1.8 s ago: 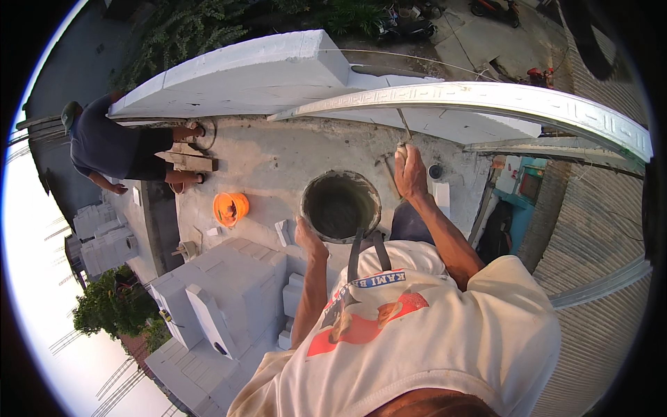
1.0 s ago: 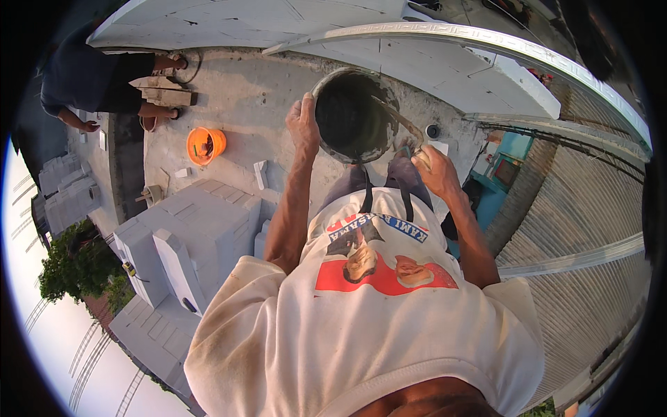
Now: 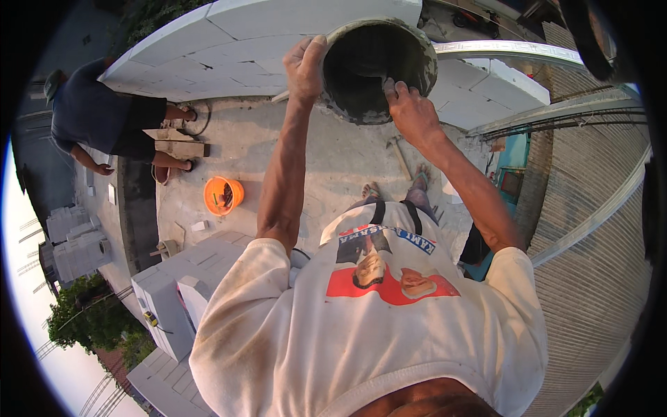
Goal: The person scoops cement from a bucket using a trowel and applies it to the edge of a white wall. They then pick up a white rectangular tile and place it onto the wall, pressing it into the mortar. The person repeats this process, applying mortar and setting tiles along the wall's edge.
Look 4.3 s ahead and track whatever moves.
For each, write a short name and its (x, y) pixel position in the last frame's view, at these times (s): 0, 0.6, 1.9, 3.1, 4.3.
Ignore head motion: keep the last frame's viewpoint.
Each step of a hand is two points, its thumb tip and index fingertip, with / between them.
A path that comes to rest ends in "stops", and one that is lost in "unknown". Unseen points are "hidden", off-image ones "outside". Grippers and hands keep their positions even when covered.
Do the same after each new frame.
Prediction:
pale green mortar bucket: (377, 71) (367, 68) (353, 179) (374, 163) (388, 84)
wooden-handled trowel: (375, 76) (393, 72) (530, 113) (465, 94) hidden
left hand: (318, 40)/(319, 59) (327, 63)/(323, 81) (320, 157)/(324, 162) (332, 150)/(341, 156) (376, 62)/(362, 78)
right hand: (404, 105)/(399, 84) (402, 111)/(404, 102) (510, 119)/(511, 119) (464, 116)/(468, 109) (399, 137)/(399, 131)

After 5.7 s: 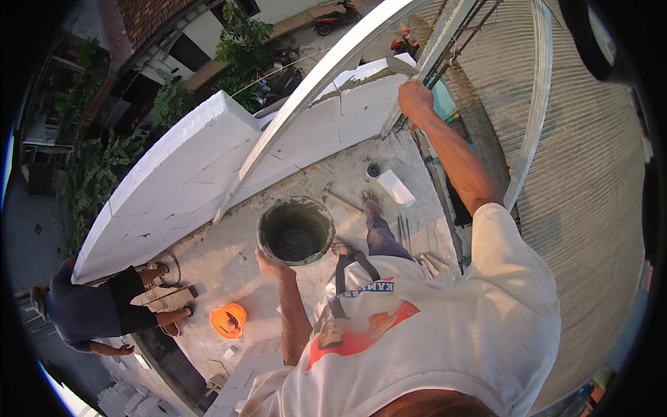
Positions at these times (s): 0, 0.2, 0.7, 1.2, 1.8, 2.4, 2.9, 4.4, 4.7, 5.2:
pale green mortar bucket: (296, 230) (297, 228) (315, 205) (323, 198) (298, 207) (294, 195) (286, 194) (285, 198) (290, 202) (293, 192)
wooden-handled trowel: (403, 69) (377, 75) (365, 142) (338, 165) (316, 241) (314, 182) (297, 178) (315, 184) (310, 208) (295, 221)
left hand: (257, 250)/(265, 241) (259, 251)/(267, 243) (270, 215)/(282, 217) (289, 176)/(289, 194) (267, 207)/(272, 221) (231, 213)/(245, 219) (222, 199)/(231, 212) (249, 211)/(257, 219) (249, 222)/(258, 224) (239, 227)/(253, 227)
right hand: (407, 97)/(408, 96) (385, 103)/(385, 101) (378, 172)/(380, 162) (373, 186)/(365, 173) (328, 244)/(336, 254) (328, 212)/(331, 210) (333, 199)/(320, 185) (334, 208)/(330, 195) (329, 237)/(328, 225) (319, 248)/(312, 244)

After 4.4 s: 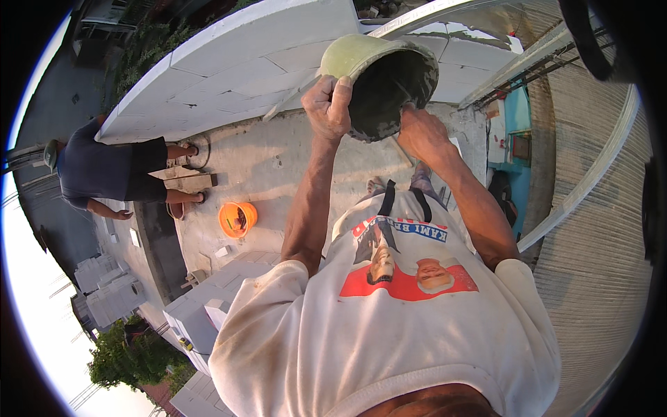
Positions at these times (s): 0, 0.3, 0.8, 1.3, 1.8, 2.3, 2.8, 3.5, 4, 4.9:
pale green mortar bucket: (380, 84) (385, 88) (385, 88) (333, 153) (324, 179) (322, 179) (323, 177) (325, 187) (326, 161) (317, 105)
wooden-handled trowel: (403, 96) (391, 114) (376, 114) (372, 52) (357, 33) (345, 51) (367, 41) (358, 27) (351, 131) (331, 105)
left hand: (339, 80)/(340, 94) (338, 87)/(342, 96) (316, 96)/(329, 104) (287, 162)/(297, 159) (283, 192)/(293, 186) (279, 188)/(291, 181) (278, 187)/(291, 182) (282, 193)/(293, 191) (282, 160)/(292, 170) (254, 100)/(267, 104)
right hand: (413, 125)/(412, 114) (399, 148)/(400, 138) (391, 148)/(381, 145) (363, 74)/(357, 71) (344, 62)/(354, 51) (312, 90)/(332, 76) (345, 57)/(348, 60) (328, 42)/(334, 45) (369, 158)/(366, 142) (364, 110)/(355, 98)

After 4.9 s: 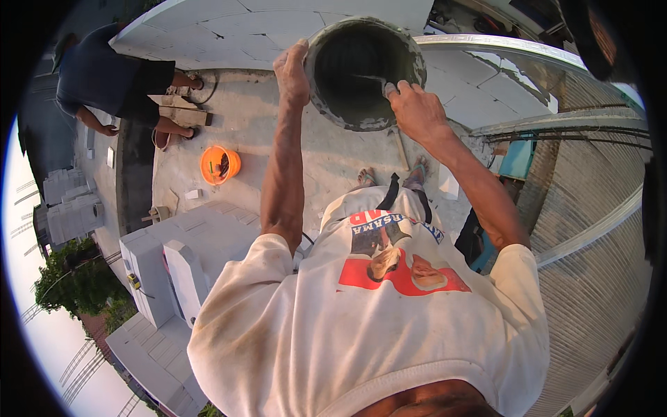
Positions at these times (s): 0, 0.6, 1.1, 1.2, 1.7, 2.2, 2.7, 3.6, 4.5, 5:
pale green mortar bucket: (365, 74) (365, 66) (375, 41) (369, 38) (370, 37) (387, 41) (387, 50) (386, 50) (397, 45) (390, 55)
wooden-handled trowel: (375, 80) (394, 53) (396, 52) (380, 60) (406, 60) (445, 55) (401, 64) (412, 49) (404, 77) (372, 84)
left hand: (304, 43)/(315, 53) (323, 33)/(324, 49) (335, 39)/(338, 53) (331, 40)/(336, 51) (338, 39)/(335, 58) (350, 16)/(341, 43) (321, 10)/(324, 31) (324, 13)/(326, 35) (359, 38)/(352, 54) (301, 41)/(313, 53)
right hand: (404, 98)/(400, 84) (405, 87)/(405, 75) (388, 91)/(389, 88) (381, 96)/(382, 92) (414, 91)/(415, 82) (465, 99)/(461, 78) (434, 91)/(424, 68) (434, 89)/(430, 69) (404, 112)/(408, 95) (387, 120)/(389, 97)

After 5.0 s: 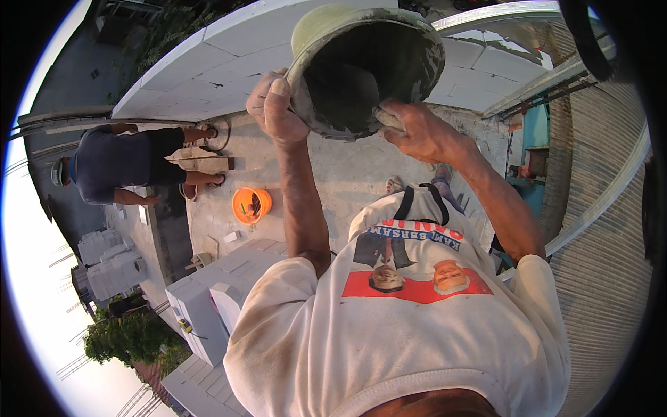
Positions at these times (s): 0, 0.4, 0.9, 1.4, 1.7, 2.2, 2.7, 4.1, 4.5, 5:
pale green mortar bucket: (365, 71) (380, 87) (336, 153) (335, 180) (336, 172) (342, 165) (361, 165) (392, 164) (404, 187) (353, 208)
wooden-handled trowel: (363, 101) (368, 110) (400, 66) (395, 41) (391, 38) (386, 46) (418, 119) (527, 58) (455, 158) (361, 201)
left hand: (280, 85)/(295, 91) (316, 107)/(330, 120) (304, 152)/(313, 147) (305, 180)/(312, 177) (305, 170)/(312, 169) (314, 155)/(322, 154) (332, 152)/(341, 151) (377, 169)/(381, 178) (399, 199)/(400, 204) (357, 232)/(356, 238)
right hand: (385, 132)/(383, 108) (377, 128)/(377, 133) (407, 86)/(398, 77) (385, 49)/(391, 54) (383, 51)/(396, 43) (366, 65)/(391, 52) (435, 145)/(430, 135) (521, 62)/(524, 54) (466, 177)/(469, 177) (366, 207)/(369, 207)

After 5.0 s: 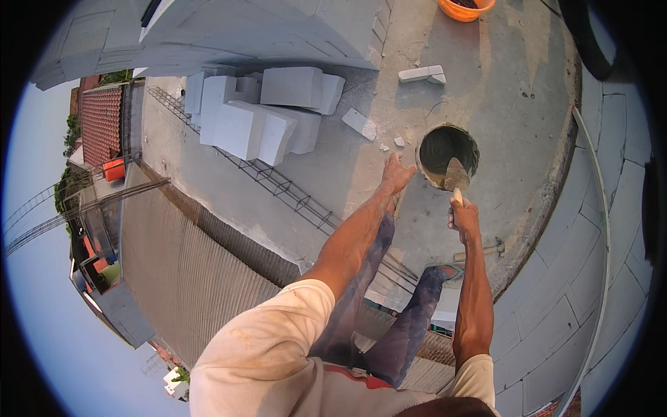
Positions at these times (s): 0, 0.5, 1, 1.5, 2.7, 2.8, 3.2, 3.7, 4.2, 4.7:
wooden-handled trowel: (455, 181) (410, 148) stops
black mobile phone: (150, 13) (150, 13) (150, 13) (154, 17) hidden hidden hidden outside stops
left hand: (412, 167)/(400, 157) (320, 249)/(323, 250) (264, 140)/(271, 139) (173, 22)/(157, 12) (160, 4)/(155, 7) outside unknown
right hand: (451, 200)/(450, 204) (419, 255)/(422, 246) (491, 189)/(492, 182) (416, 89)/(418, 91) outside outside outside outside unknown

